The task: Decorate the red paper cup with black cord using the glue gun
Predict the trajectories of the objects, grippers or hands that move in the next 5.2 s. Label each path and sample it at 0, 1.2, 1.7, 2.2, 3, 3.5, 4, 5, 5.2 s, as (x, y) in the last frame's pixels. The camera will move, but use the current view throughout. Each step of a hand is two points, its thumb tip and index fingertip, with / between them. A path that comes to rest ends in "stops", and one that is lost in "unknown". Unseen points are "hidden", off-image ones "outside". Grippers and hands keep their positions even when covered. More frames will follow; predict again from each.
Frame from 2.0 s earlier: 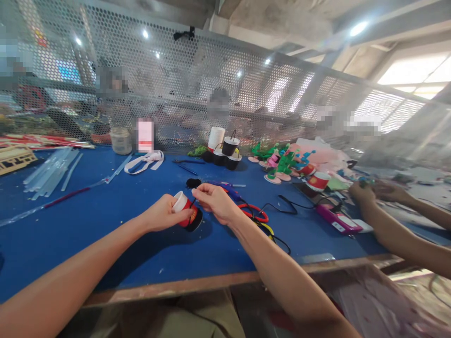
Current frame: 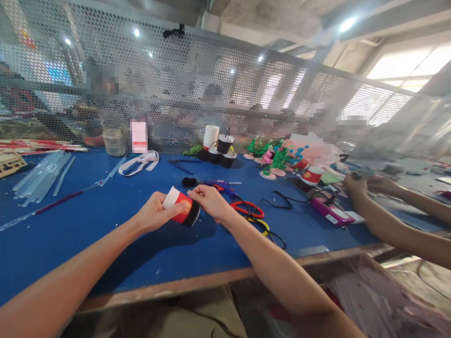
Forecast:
red paper cup: (182, 207) (174, 198) (170, 197) (171, 196) (176, 201) (178, 203) (178, 207) (171, 202) (171, 201)
black cord: (194, 204) (188, 195) (183, 197) (186, 194) (189, 195) (189, 199) (187, 206) (181, 204) (180, 205)
left hand: (187, 206)/(169, 216) (180, 190)/(176, 200) (177, 186)/(172, 197) (176, 185)/(171, 197) (184, 193)/(181, 200) (185, 195)/(180, 206) (185, 197)/(175, 210) (177, 188)/(173, 200) (177, 188)/(173, 199)
right hand: (185, 192)/(193, 198) (189, 182)/(196, 201) (183, 197)/(191, 202) (192, 185)/(193, 201) (200, 181)/(194, 185) (197, 183)/(188, 188) (190, 190)/(179, 194) (191, 195)/(189, 184) (192, 189)/(193, 191)

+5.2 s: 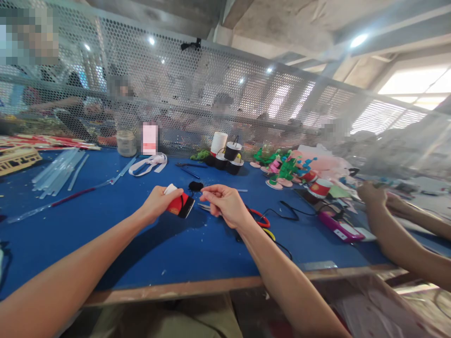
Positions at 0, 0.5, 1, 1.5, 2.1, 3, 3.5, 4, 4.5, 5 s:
blue glue gun: (234, 195) (234, 195) (223, 190) (222, 186) (208, 200) (206, 205) (210, 201) (209, 203) (215, 197) (221, 195)
left hand: (186, 190)/(181, 200) (182, 189)/(178, 199) (184, 191)/(175, 203) (181, 190)/(172, 203) (179, 192)/(170, 202) (179, 192)/(170, 203) stops
right hand: (201, 192)/(201, 193) (221, 175)/(212, 187) (228, 197)/(228, 196) (216, 195)/(217, 195) (207, 210)/(212, 218) (206, 215)/(214, 225) (208, 212)/(217, 222) (208, 214)/(218, 224) (212, 208)/(220, 218) (215, 207)/(222, 217)

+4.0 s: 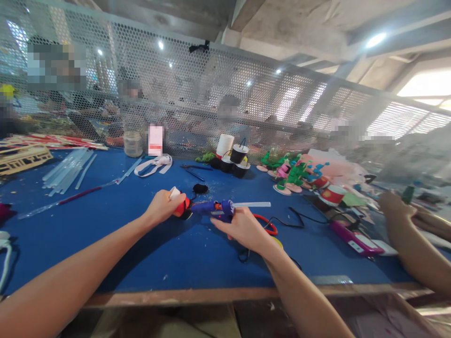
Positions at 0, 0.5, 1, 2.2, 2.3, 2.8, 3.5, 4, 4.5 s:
black cord: (187, 210) (192, 209) (194, 209) (194, 210) (193, 211) (191, 211) (191, 211) (194, 208) (196, 208)
blue glue gun: (216, 207) (221, 202) (225, 199) (226, 203) (224, 204) (222, 205) (222, 206) (228, 200) (228, 199)
right hand: (213, 218)/(223, 229) (217, 212)/(225, 222) (220, 211)/(227, 222) (221, 212)/(230, 224) (220, 214)/(228, 225) (219, 216)/(225, 225) (220, 217)/(225, 225) (222, 212)/(229, 221) (223, 208)/(230, 221)

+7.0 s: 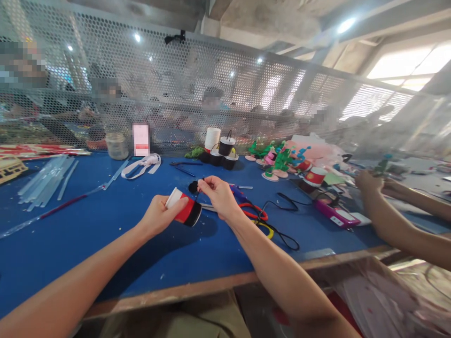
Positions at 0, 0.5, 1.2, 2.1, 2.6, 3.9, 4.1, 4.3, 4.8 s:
red paper cup: (185, 208) (184, 207) (184, 207) (174, 196) (174, 204) (177, 210) (177, 209) (175, 206) (174, 207)
black cord: (197, 197) (195, 198) (196, 204) (188, 196) (186, 201) (186, 214) (186, 213) (184, 209) (182, 211)
blue glue gun: (237, 192) (237, 192) (237, 192) (237, 192) (237, 192) (228, 190) (227, 189) (226, 169) (215, 185)
left hand: (189, 201)/(174, 216) (187, 202)/(167, 216) (186, 204)/(164, 217) (175, 191)/(168, 207) (179, 187)/(180, 202) (185, 202)/(172, 213) (184, 201)/(172, 213) (182, 198)/(173, 209) (181, 197)/(169, 208)
right hand: (198, 180)/(200, 186) (194, 185)/(197, 192) (187, 191)/(193, 198) (192, 180)/(187, 192) (184, 209)/(185, 192) (232, 195)/(233, 197) (231, 192)/(230, 195) (227, 182)/(226, 182) (210, 196)/(209, 194)

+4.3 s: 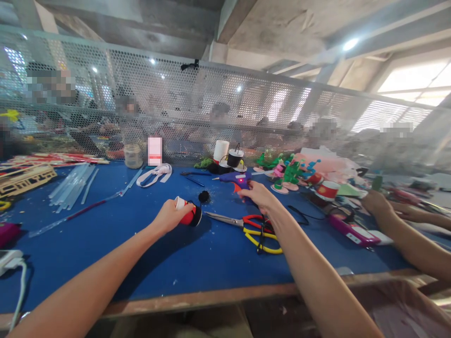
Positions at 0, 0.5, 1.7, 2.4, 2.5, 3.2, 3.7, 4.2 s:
blue glue gun: (237, 179) (227, 194) (221, 207) (223, 206) (224, 205) stops
right hand: (238, 192)/(237, 192) (222, 205)/(221, 203) (219, 218)/(226, 226) (220, 216)/(228, 225) stops

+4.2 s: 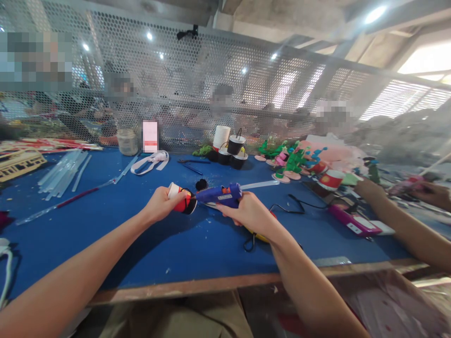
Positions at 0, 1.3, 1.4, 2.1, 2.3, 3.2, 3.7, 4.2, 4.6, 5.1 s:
red paper cup: (183, 199) (185, 200) (185, 199) (180, 196) (180, 196) (183, 199) (187, 201) (189, 207) (191, 208) (193, 207)
black cord: (192, 204) (195, 203) (195, 203) (190, 199) (190, 200) (196, 200) (199, 201) (202, 201) (203, 199) (204, 199)
blue glue gun: (222, 194) (224, 190) (224, 189) (239, 172) (234, 179) (246, 190) stops
left hand: (188, 193)/(179, 206) (191, 196)/(175, 209) (191, 196)/(176, 208) (185, 190)/(177, 201) (186, 190)/(175, 203) (193, 204)/(185, 213) (195, 204)/(183, 216) (196, 194)/(188, 208) (198, 197)/(187, 210) (198, 199)/(186, 213)
right hand: (217, 205)/(227, 215) (218, 199)/(228, 210) (218, 199)/(227, 211) (235, 176)/(240, 184) (235, 180)/(240, 190) (193, 190)/(199, 200) (198, 192)/(200, 197) (204, 189)/(204, 184) stops

